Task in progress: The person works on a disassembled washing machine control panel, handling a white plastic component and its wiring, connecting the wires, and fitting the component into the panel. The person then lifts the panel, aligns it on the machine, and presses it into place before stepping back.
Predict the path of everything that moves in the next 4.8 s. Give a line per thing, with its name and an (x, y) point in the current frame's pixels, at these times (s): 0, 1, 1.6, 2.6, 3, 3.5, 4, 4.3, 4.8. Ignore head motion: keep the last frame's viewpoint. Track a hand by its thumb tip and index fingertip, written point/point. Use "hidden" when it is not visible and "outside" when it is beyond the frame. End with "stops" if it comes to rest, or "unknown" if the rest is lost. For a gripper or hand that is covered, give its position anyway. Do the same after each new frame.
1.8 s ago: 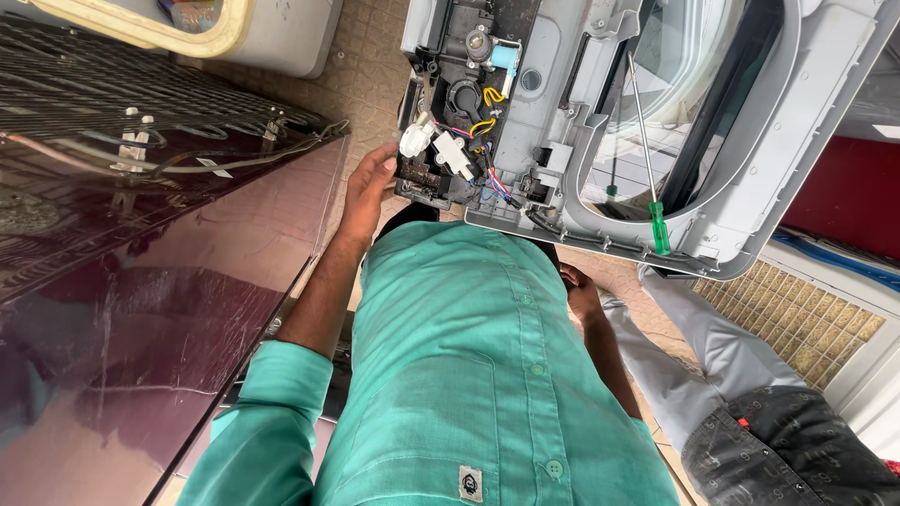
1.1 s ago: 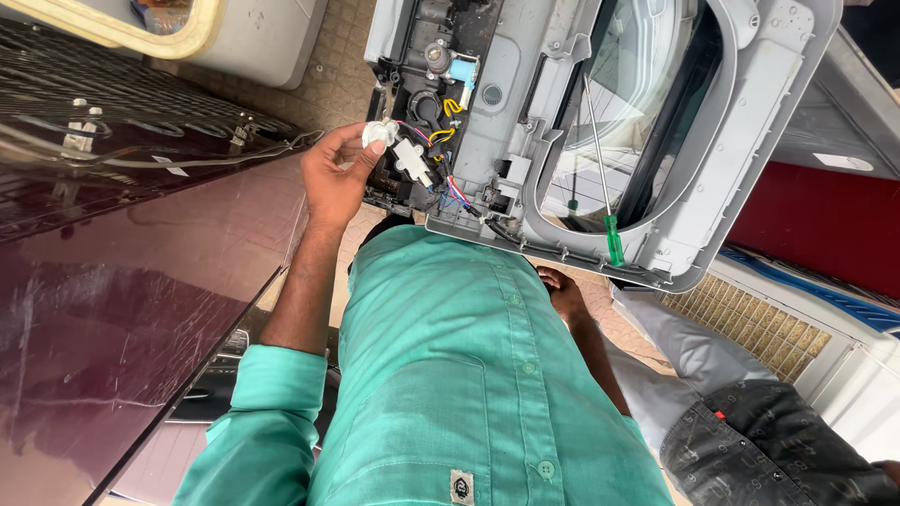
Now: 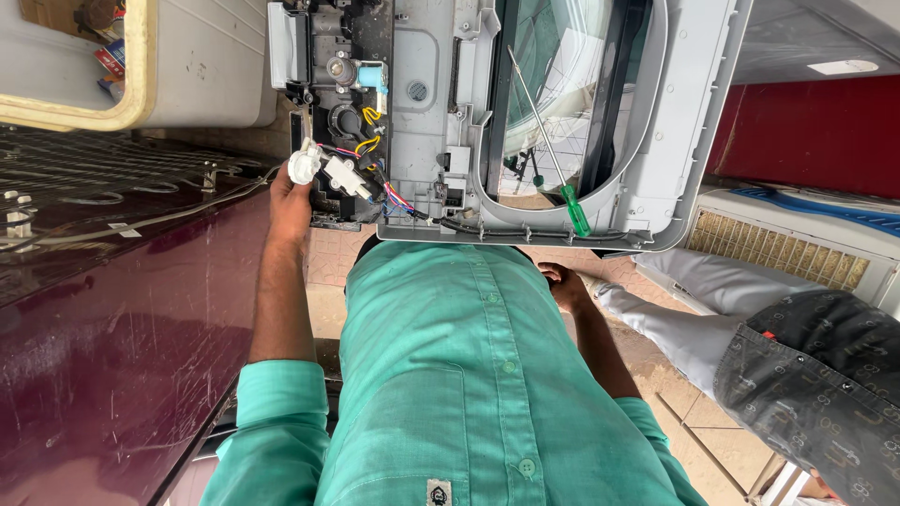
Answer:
left hand: (313, 159)/(307, 141) (301, 155)/(303, 140) (325, 163)/(318, 144) (322, 170)/(316, 150) (293, 192)/(290, 179) (404, 259)/(405, 241) (407, 217)/(429, 208) (398, 207)/(429, 203) (410, 210)/(428, 218)
right hand: (527, 280)/(526, 254) (522, 275)/(523, 254) (530, 271)/(524, 257) (483, 247)/(474, 236) (450, 247)/(439, 207) (439, 212)/(439, 217) (450, 202)/(442, 216) (442, 220)/(441, 213) (392, 215)/(384, 189)

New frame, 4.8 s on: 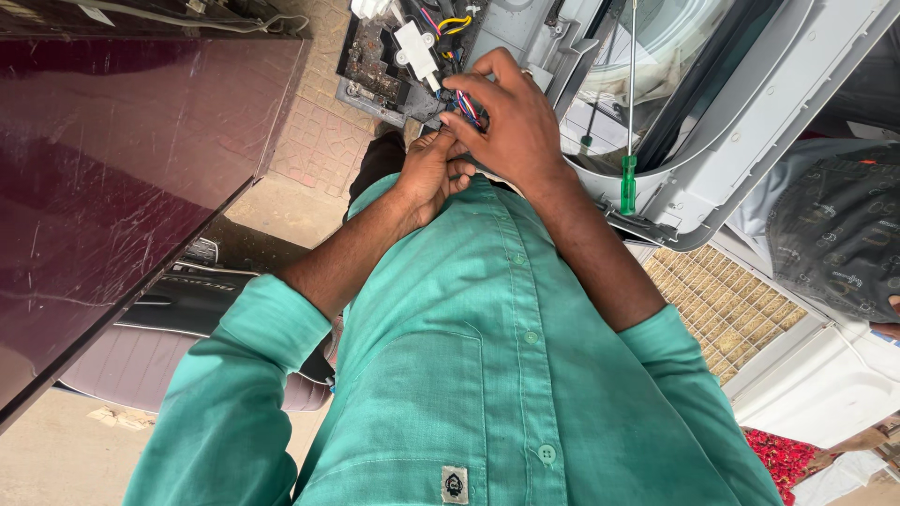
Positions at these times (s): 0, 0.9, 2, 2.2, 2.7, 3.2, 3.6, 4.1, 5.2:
left hand: (452, 122)/(466, 139) (457, 141)/(471, 156) (435, 111)/(439, 98) (440, 108)/(440, 97) (443, 105)/(441, 103) (445, 108)/(447, 111) (454, 67)/(505, 101) (616, 244)/(679, 122) (377, 11)/outside
right hand: (450, 118)/(456, 83) (466, 117)/(453, 108) (451, 111)/(443, 90) (450, 110)/(448, 94) (456, 79)/(461, 75) (477, 118)/(492, 111) (474, 156)/(470, 97) (680, 34)/outside (586, 172)/(584, 152)

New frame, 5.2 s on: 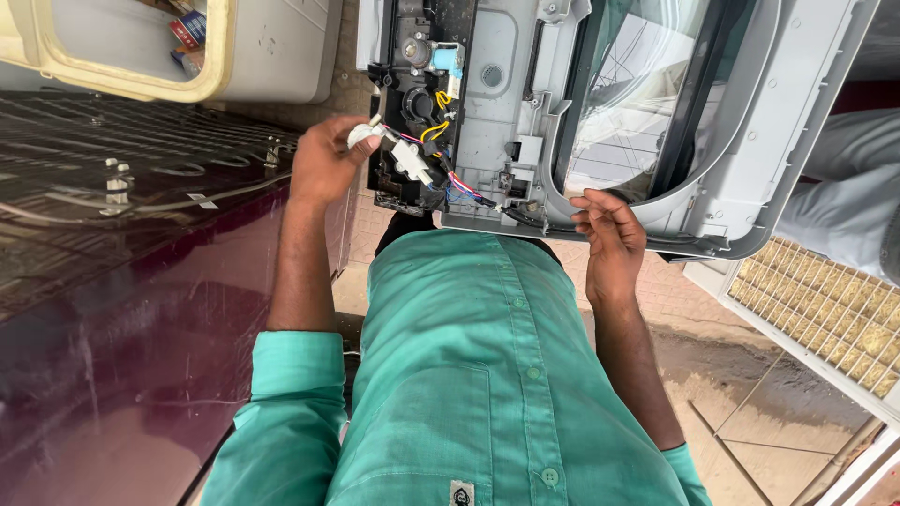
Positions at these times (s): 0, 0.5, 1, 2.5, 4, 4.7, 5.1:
grey washing machine top panel: (612, 112) (612, 112) (612, 112) (541, 143) (581, 152) (561, 154) (580, 146)
left hand: (382, 140)/(371, 120) (350, 90)/(363, 95) (371, 100)/(371, 81) (362, 124)/(369, 97) (341, 134)/(367, 136) (353, 141)/(377, 146) (355, 136)/(376, 140)
right hand: (598, 211)/(590, 194) (464, 224)/(462, 197) (459, 221)/(458, 192) (649, 268)/(671, 257) (751, 239)/(728, 205) (761, 241)/(730, 205) (757, 236)/(720, 199)

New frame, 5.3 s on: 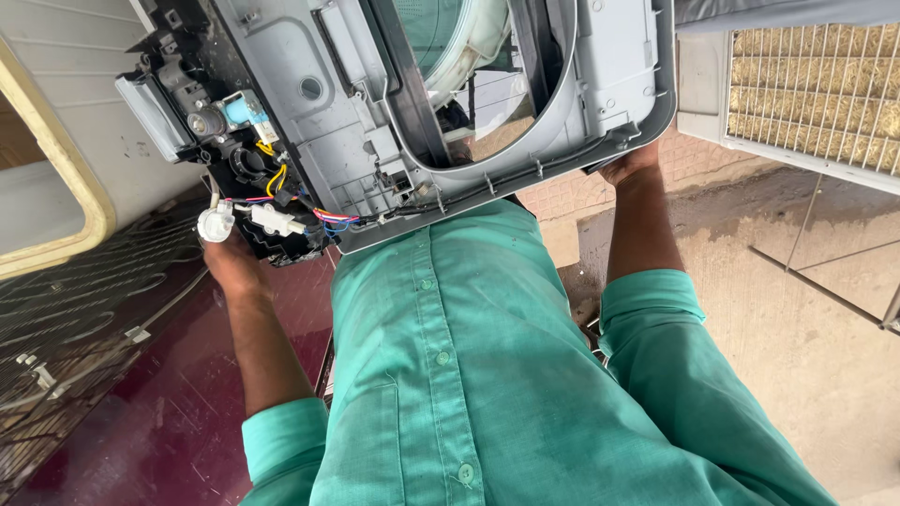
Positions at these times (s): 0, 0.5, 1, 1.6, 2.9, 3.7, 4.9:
grey washing machine top panel: (408, 98) (433, 34) (445, 45) (443, 36) outside (439, 13) (448, 20)
left hand: (197, 213)/(215, 194) (377, 167)/(369, 160) (584, 135)/(565, 59) (552, 138)/(537, 103) (552, 152)/(542, 113) (552, 152)/(544, 116) (222, 210)/(242, 192)
right hand: (650, 70)/(594, 65) (647, 27)/(600, 23) (682, 37)/(647, 25) (699, 10)/outside outside outside outside

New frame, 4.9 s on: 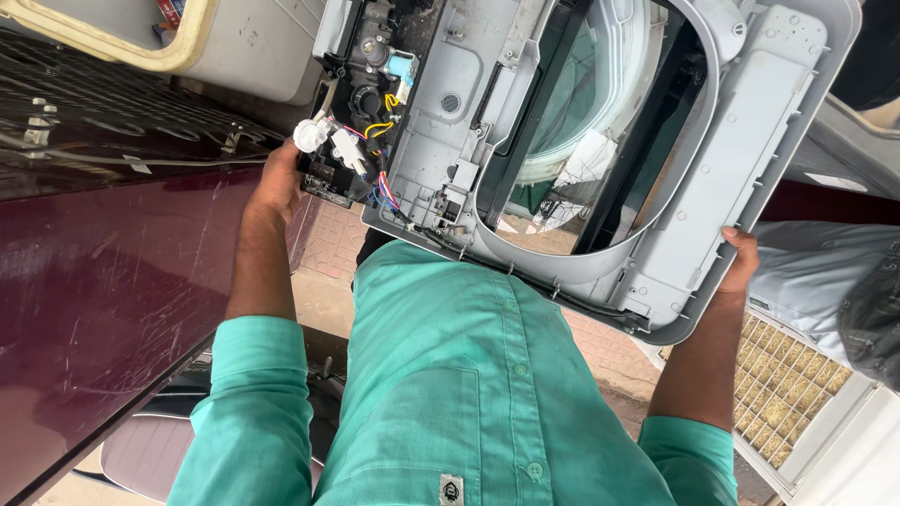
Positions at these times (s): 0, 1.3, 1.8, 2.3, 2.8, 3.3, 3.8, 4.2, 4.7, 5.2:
grey washing machine top panel: (577, 141) (575, 186) (571, 205) (536, 201) (554, 189) (555, 165) (578, 179) (549, 173) (566, 166) (552, 147)
left hand: (304, 131)/(322, 131) (342, 148)/(335, 99) (340, 141)/(333, 94) (339, 148)/(325, 86) (539, 348)/(590, 230) (540, 267)/(571, 185) (534, 256)/(563, 178) (531, 256)/(554, 169) (555, 277)/(591, 177) (538, 248)/(550, 149)

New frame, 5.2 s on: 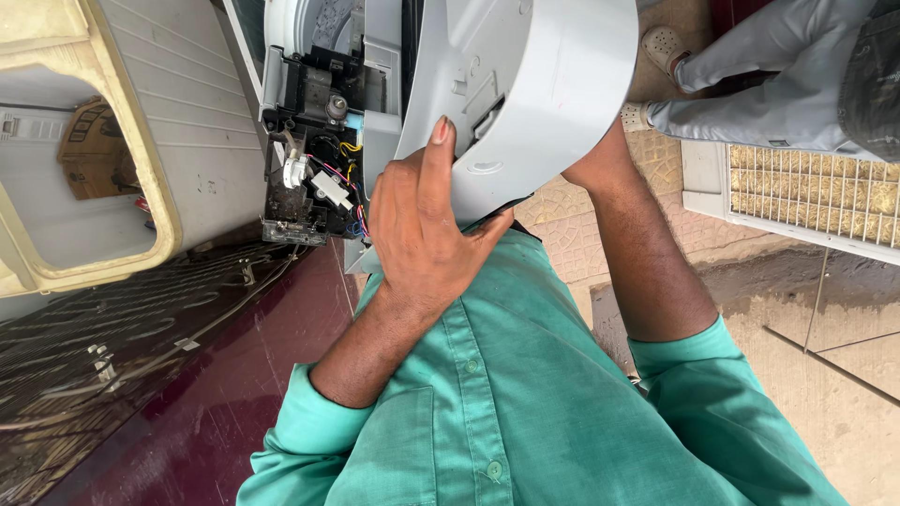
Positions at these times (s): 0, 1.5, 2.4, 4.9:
grey washing machine top panel: (471, 105) (427, 57) (344, 8) (457, 216)
left hand: (513, 202)/(445, 122) (425, 229)/(334, 162) (298, 244)/(155, 188) (266, 194)/(251, 162)
right hand: (527, 119)/(540, 80) outside outside (695, 260)/(688, 143)

